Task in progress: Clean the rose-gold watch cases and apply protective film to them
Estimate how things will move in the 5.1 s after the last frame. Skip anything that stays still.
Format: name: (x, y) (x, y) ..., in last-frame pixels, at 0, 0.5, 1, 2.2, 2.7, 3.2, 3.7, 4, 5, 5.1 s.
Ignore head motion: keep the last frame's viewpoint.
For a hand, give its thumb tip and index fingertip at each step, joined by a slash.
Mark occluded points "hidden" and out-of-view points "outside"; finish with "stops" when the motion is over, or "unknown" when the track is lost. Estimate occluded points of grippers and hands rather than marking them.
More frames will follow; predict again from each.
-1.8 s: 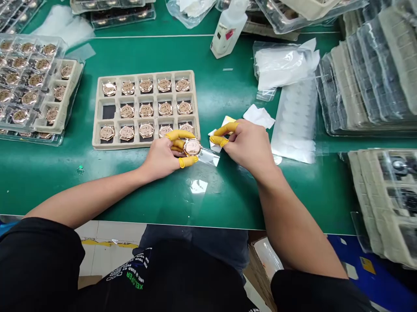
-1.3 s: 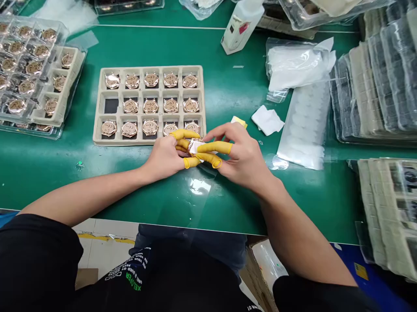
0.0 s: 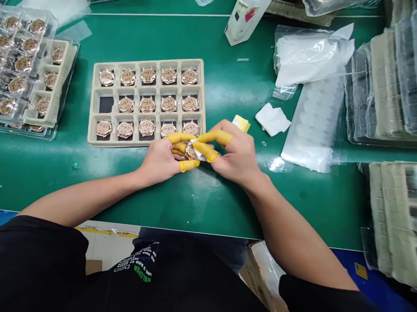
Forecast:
small white wiping cloth: (199, 150) (192, 151) (191, 156) (215, 145) (232, 128) stops
clear film backing sheet: (202, 186) (202, 186) (202, 186) (202, 186) (202, 186) (205, 177) (207, 173) (205, 174) (203, 178) (203, 178)
right hand: (202, 147)/(200, 147) (198, 152)/(194, 151) (199, 153)/(196, 153) (215, 136)/(218, 137) (218, 151)/(212, 146) (216, 152)/(213, 147) (231, 148)/(234, 150) (201, 148)/(202, 146) (196, 148)/(200, 149) (206, 141)/(209, 139)

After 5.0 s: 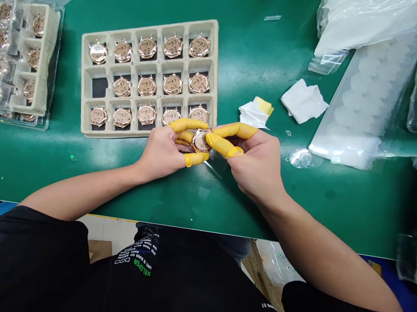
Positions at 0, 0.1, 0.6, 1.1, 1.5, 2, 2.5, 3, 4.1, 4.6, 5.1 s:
rose-gold watch case: (202, 141) (202, 141) (203, 139) (203, 140) (201, 138) (211, 123) (97, 84) stops
rose-gold watch case: (122, 87) (122, 87) (122, 87) (122, 87) (122, 87) (122, 87) (122, 87) (119, 78) (191, 148) (193, 145) (199, 137)
small white wiping cloth: (252, 115) (252, 115) (252, 115) (252, 115) (252, 115) hidden hidden hidden (191, 137) (192, 137) (257, 109)
clear film backing sheet: (210, 173) (209, 173) (208, 172) (203, 178) (199, 178) (211, 170) stops
left hand: (209, 161)/(208, 129) (209, 161)/(208, 129) (208, 159)/(206, 127) (207, 159)/(208, 127) (206, 158)/(209, 127) (212, 159)/(214, 126) (207, 162)/(201, 160) (205, 159)/(208, 147) (205, 161)/(208, 131) (207, 160)/(208, 131) (208, 156)/(204, 125)
right hand: (202, 139)/(206, 140) (215, 130)/(218, 127) (211, 135)/(221, 118) (202, 130)/(207, 140) (206, 137)/(206, 136) (195, 121)/(211, 112) (106, 82)/(111, 78) (118, 85)/(126, 66) (207, 137)/(204, 137) (205, 142)/(200, 141) (227, 139)/(227, 116)

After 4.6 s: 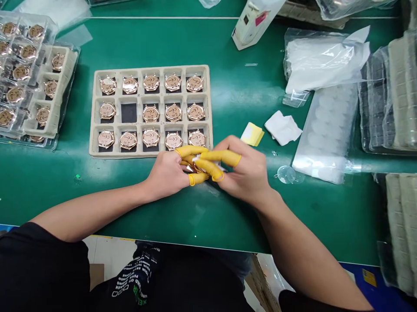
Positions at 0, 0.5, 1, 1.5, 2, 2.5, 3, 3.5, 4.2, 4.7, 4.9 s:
rose-gold watch case: (195, 165) (201, 158) (206, 168) (207, 169) (202, 162) stops
small white wiping cloth: (197, 161) (249, 138) (249, 138) (249, 138) (249, 138) (249, 138) (249, 138) (249, 138) (270, 135) (262, 142) (259, 144)
yellow and white scraper pad: (252, 134) (252, 134) (252, 134) (252, 134) (252, 134) (252, 134) (252, 134) (252, 134) (299, 127) (305, 127) (308, 127)
clear film backing sheet: (207, 195) (207, 195) (207, 195) (207, 195) (207, 195) (207, 195) (207, 195) (212, 186) (219, 182) stops
right hand: (208, 165)/(204, 164) (226, 160)/(224, 141) (222, 167)/(218, 163) (236, 151)/(236, 152) (205, 163)/(209, 163) (204, 162)/(209, 162) (240, 137)/(245, 145) (236, 146)/(231, 144) (266, 127)/(283, 120) unknown

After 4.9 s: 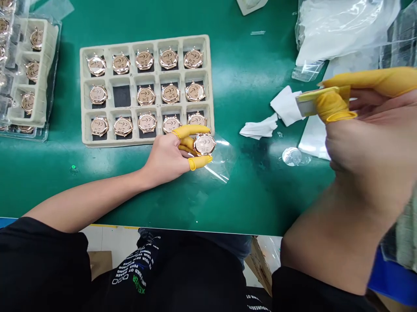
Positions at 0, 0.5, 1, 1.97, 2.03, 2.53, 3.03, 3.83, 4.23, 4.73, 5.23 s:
rose-gold watch case: (204, 144) (202, 144) (201, 143) (203, 143) (205, 145) (136, 90) (119, 96) stops
rose-gold watch case: (145, 95) (145, 95) (145, 95) (145, 95) (145, 95) (145, 95) (144, 99) (210, 151) (204, 145) (207, 145) (203, 146)
small white wiping cloth: (259, 128) (259, 128) (259, 128) (259, 128) (259, 128) (259, 128) (259, 128) (259, 128) (259, 128) (257, 126) (203, 147)
yellow and white scraper pad: (319, 101) (211, 147) (208, 153) (237, 107) stops
clear film backing sheet: (216, 168) (206, 182) (205, 183) (208, 176) stops
left hand: (209, 162)/(210, 132) (208, 163)/(209, 135) (207, 160)/(206, 133) (210, 163)/(209, 132) (210, 164)/(210, 133) (205, 165)/(211, 150) (202, 163)/(210, 152) (211, 172)/(211, 142) (207, 162)/(207, 136) (212, 164)/(207, 137) (208, 166)/(208, 138)
right hand: (296, 99)/(306, 87) (228, 140)/(213, 145) (222, 152)/(201, 153) (246, 116)/(247, 96) (222, 132)/(223, 113) (144, 97)/(137, 90) (152, 102)/(154, 94) (200, 159)/(200, 132) (206, 144)/(215, 121) (260, 125)/(258, 117) (212, 146)/(206, 147)

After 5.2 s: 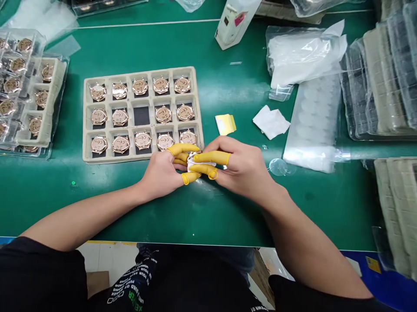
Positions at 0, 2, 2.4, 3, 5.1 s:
small white wiping cloth: (194, 162) outside outside (220, 156) (226, 142)
left hand: (200, 178)/(200, 152) (200, 177)/(199, 153) (200, 177)/(200, 152) (202, 175)/(199, 151) (199, 176)/(188, 142)
right hand: (202, 161)/(197, 161) outside outside (204, 156)/(202, 155) outside

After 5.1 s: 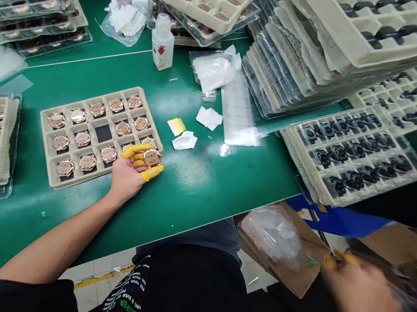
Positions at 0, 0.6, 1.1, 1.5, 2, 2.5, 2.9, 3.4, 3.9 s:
rose-gold watch case: (152, 157) (151, 155) (152, 157) (153, 158) (160, 169) (160, 165) stops
clear sheet of round protective films: hidden (253, 124) (260, 108) (272, 116) (187, 187) (164, 202) stops
left hand: (164, 174)/(150, 149) (163, 172)/(149, 147) (163, 174)/(151, 147) (165, 174)/(152, 149) (168, 190)/(161, 160) (169, 177)/(161, 157) (167, 173)/(156, 153) (170, 179)/(160, 155) (169, 178)/(160, 155)
right hand: (317, 242)/(321, 235) (264, 144)/(261, 125) (255, 125)/(275, 99) (273, 108)/(282, 94) (196, 150)/(194, 149) (172, 144)/(168, 127) (167, 162)/(164, 146) (177, 157)/(170, 162) (175, 157)/(172, 162)

